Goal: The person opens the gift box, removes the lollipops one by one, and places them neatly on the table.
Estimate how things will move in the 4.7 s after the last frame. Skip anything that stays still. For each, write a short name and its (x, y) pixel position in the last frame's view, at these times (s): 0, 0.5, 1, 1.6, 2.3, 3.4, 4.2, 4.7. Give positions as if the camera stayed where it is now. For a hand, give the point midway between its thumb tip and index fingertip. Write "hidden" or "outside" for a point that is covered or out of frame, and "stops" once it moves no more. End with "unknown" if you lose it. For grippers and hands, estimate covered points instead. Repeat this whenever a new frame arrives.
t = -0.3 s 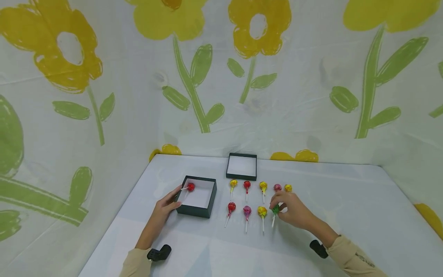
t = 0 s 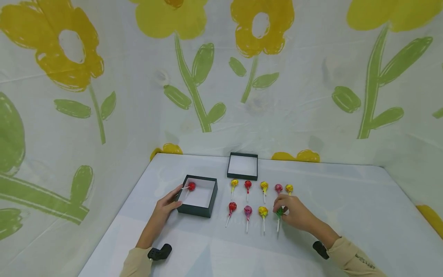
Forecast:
red lollipop: (190, 186) (190, 186) (190, 186) (190, 186) (190, 186) (190, 186) (189, 191) (186, 196)
right hand: (276, 215) (279, 218) (280, 220) (269, 210) (246, 199) (204, 185) (186, 193) (183, 201)

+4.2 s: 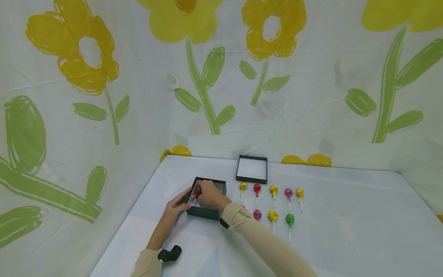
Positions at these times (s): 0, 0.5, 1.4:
red lollipop: (198, 192) (195, 198) (247, 186)
right hand: (195, 195) (192, 202) (244, 189)

